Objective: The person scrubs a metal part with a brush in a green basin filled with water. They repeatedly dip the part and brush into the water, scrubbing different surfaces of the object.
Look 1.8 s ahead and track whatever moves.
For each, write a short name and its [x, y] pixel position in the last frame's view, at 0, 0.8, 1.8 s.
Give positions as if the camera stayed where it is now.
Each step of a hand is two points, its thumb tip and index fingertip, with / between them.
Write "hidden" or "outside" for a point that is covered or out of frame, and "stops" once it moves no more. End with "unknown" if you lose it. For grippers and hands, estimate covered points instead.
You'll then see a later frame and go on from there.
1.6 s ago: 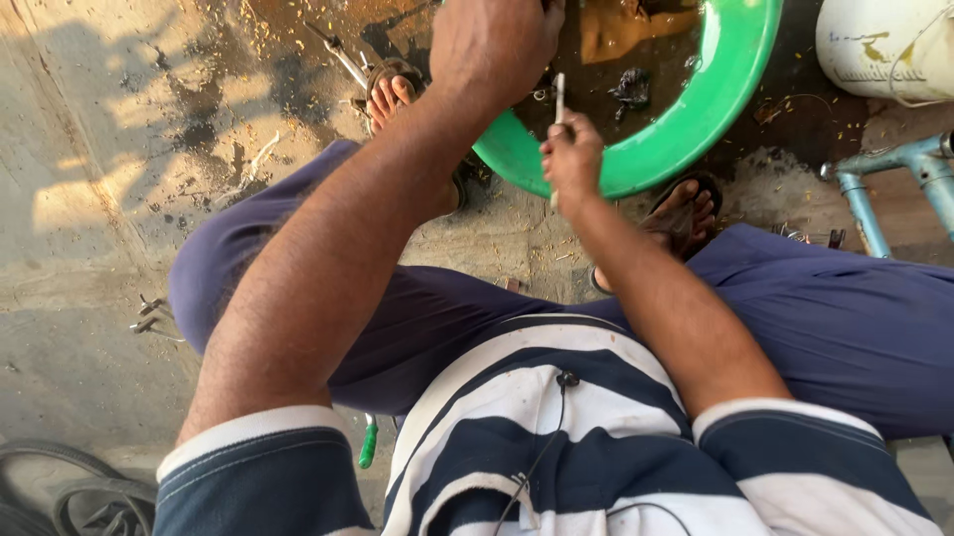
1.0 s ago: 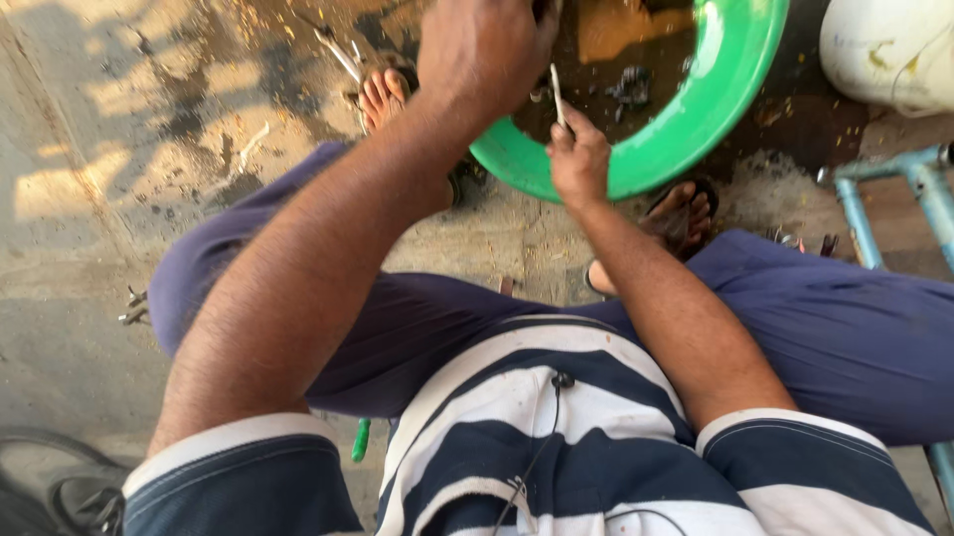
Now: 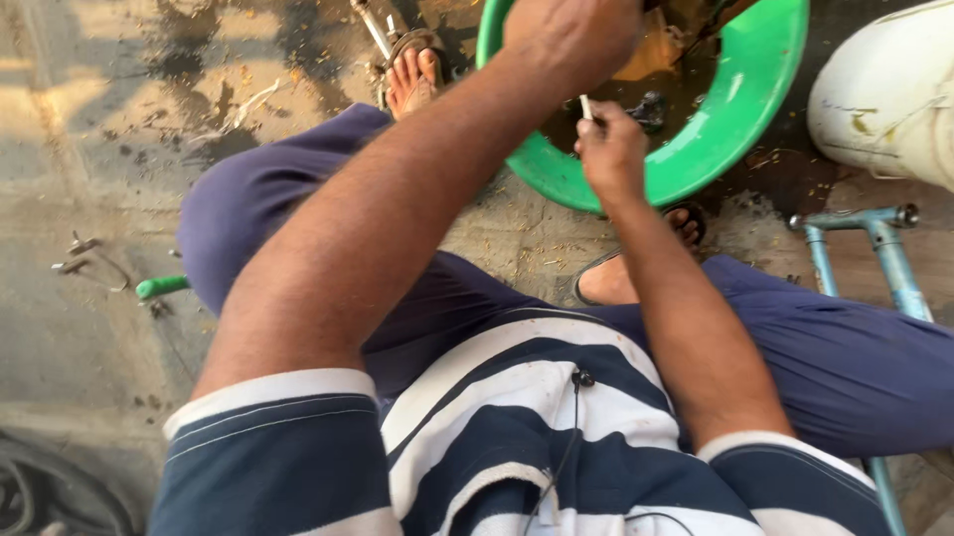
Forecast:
white toothbrush: [587, 113] [590, 139] hidden
rusty metal bicycle stand: [693, 21] [684, 36] [635, 115]
left hand: [625, 3]/[616, 7] [600, 48]/[610, 18] [568, 95]/[569, 59]
right hand: [584, 123]/[583, 107] [589, 140]/[588, 126] [589, 126]/[587, 125]

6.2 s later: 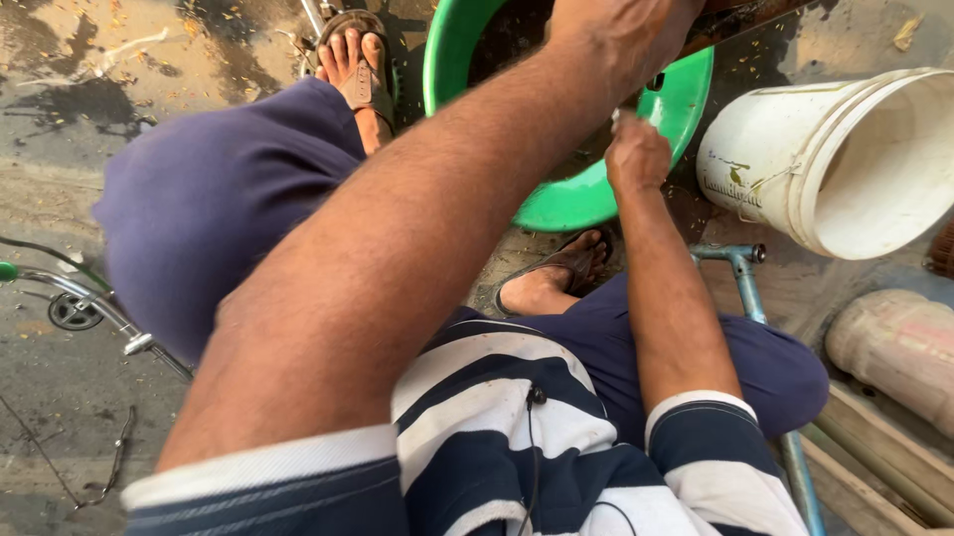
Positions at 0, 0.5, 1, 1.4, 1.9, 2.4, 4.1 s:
white toothbrush: [616, 122] [630, 118] [653, 94] [652, 103] [652, 115] [669, 76] [683, 150]
rusty metal bicycle stand: hidden hidden [726, 18] [742, 4] [746, 9] [729, 14] [642, 121]
right hand: [630, 117]/[627, 109] [641, 120]/[643, 115] [655, 110]/[657, 106] [656, 117]/[663, 111] [664, 125]/[672, 118] [673, 90]/[672, 95] [678, 147]/[661, 148]

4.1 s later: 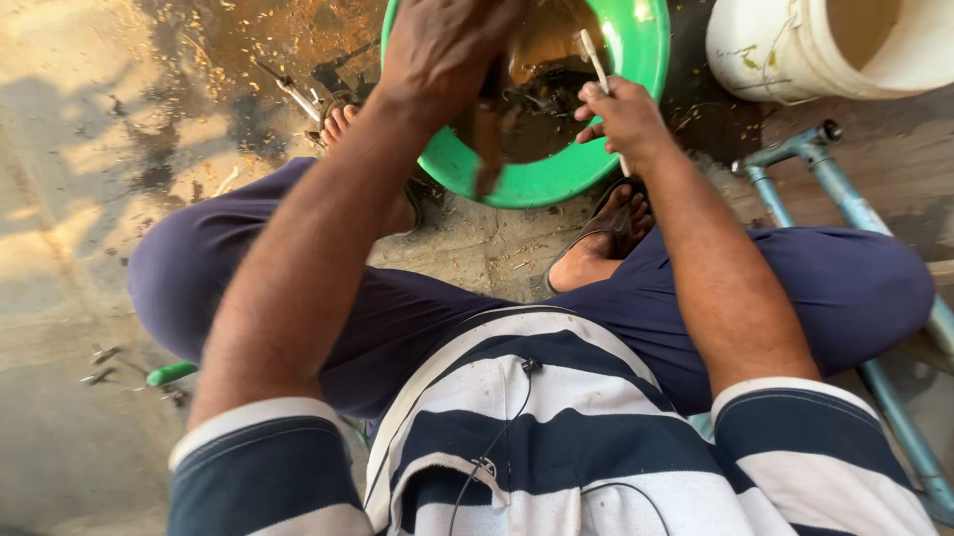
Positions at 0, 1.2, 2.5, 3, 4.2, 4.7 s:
white toothbrush: [602, 86] hidden [566, 82] [566, 72] [557, 118] [540, 102]
rusty metal bicycle stand: [499, 89] outside outside outside [503, 46] [493, 58]
left hand: [502, 13]/[495, 17] [498, 25]/[484, 22] [490, 25]/[474, 27] [493, 24]/[472, 29] outside/[458, 9] [467, 5]/[459, 30]
right hand: [590, 87]/[585, 95] [544, 95]/[544, 62] [557, 100]/[557, 80] [555, 93]/[559, 67] [562, 133]/[561, 126] [556, 104]/[551, 104]

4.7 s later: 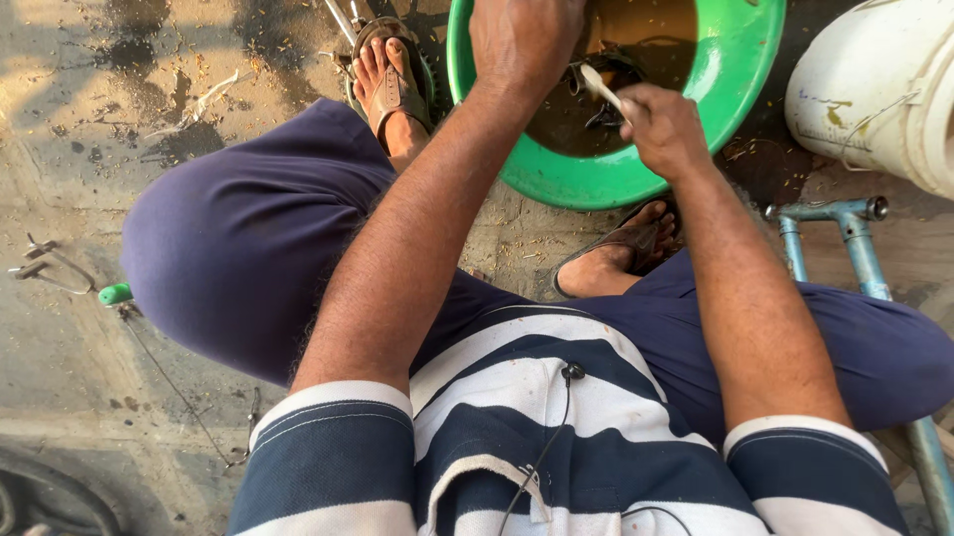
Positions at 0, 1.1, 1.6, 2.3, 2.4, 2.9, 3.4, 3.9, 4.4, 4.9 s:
white toothbrush: [610, 97] [524, 172] hidden hidden hidden hidden hidden [530, 198] [657, 150] [631, 106]
rusty metal bicycle stand: [584, 42] [564, 102] [576, 103] [619, 46] [610, 50] [578, 116] [579, 127] [586, 133] [631, 82] [615, 110]
left hand: outside outside outside/[601, 0] [648, 19]/[612, 4] [649, 10]/outside [623, 7]/outside [630, 0]/[598, 11] outside/[606, 7] [666, 31]/[637, 43] [641, 19]/[624, 31]
right hand: [627, 103]/[619, 101] [545, 137]/[535, 118] [548, 104]/[539, 95] [512, 76]/[512, 61] [507, 90]/[507, 73] [567, 132]/[553, 124] [552, 137]/[540, 132] [552, 151]/[543, 148] [664, 167]/[663, 159] [632, 102]/[626, 96]

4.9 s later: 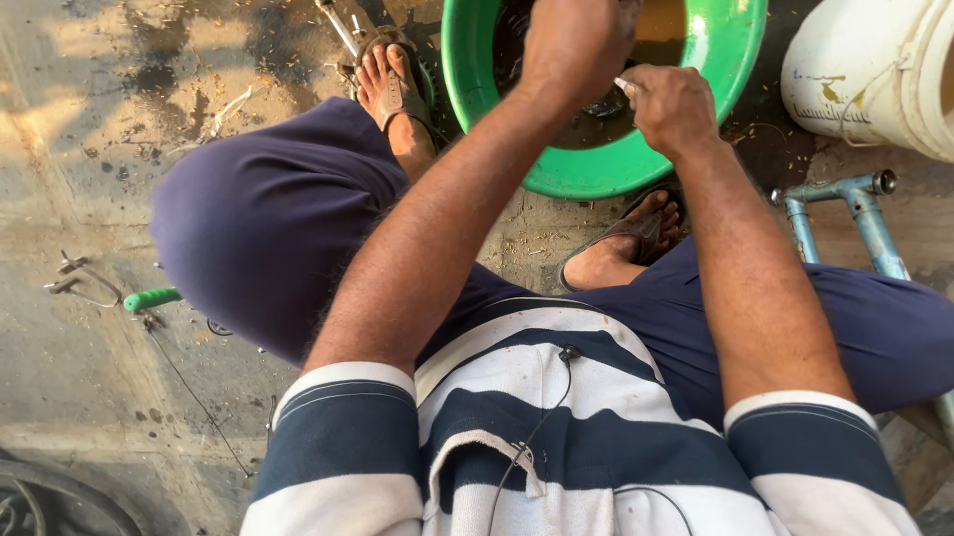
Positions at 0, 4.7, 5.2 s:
white toothbrush: [626, 88] [612, 87] [591, 96]
rusty metal bicycle stand: [608, 89] hidden [535, 69]
right hand: [627, 84]/[621, 79] [616, 96]/[622, 98] [615, 119]/[618, 121]

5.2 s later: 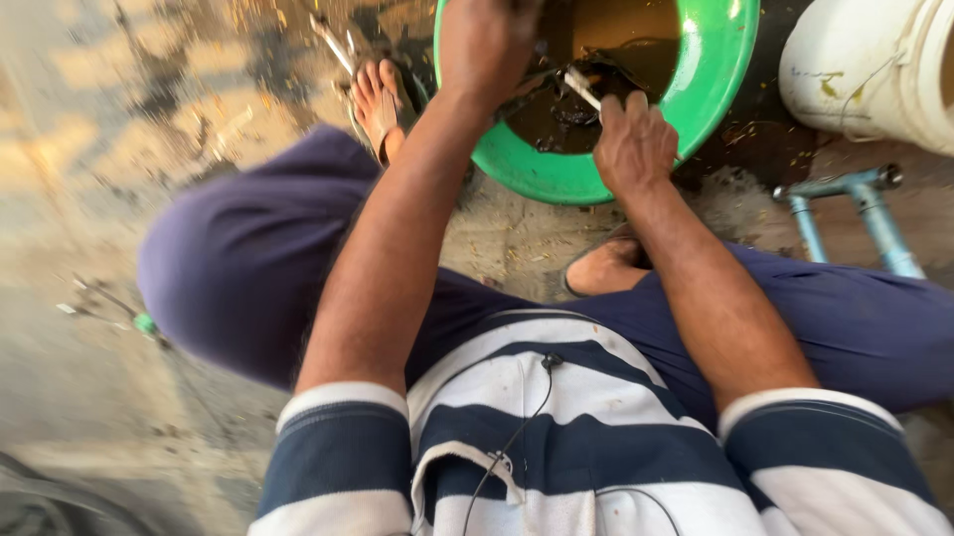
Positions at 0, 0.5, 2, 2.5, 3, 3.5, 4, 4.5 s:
white toothbrush: [589, 97] [598, 100] [621, 98] [674, 77] [742, 77] outside [943, 51] [887, 57]
rusty metal bicycle stand: [529, 71] [527, 75] [534, 91] [544, 85] [565, 69] [699, 27] [665, 48] [657, 59]
left hand: outside/[521, 2] outside outside outside outside/[486, 20] [536, 90]/[558, 96] [581, 115]/[576, 116] [716, 138]/[693, 89]
right hand: [613, 120]/[616, 122] [584, 116]/[574, 122] [614, 119]/[612, 124] [663, 91]/[675, 93] [715, 64]/[711, 69] outside [850, 57]/[876, 48] [805, 64]/[834, 57]

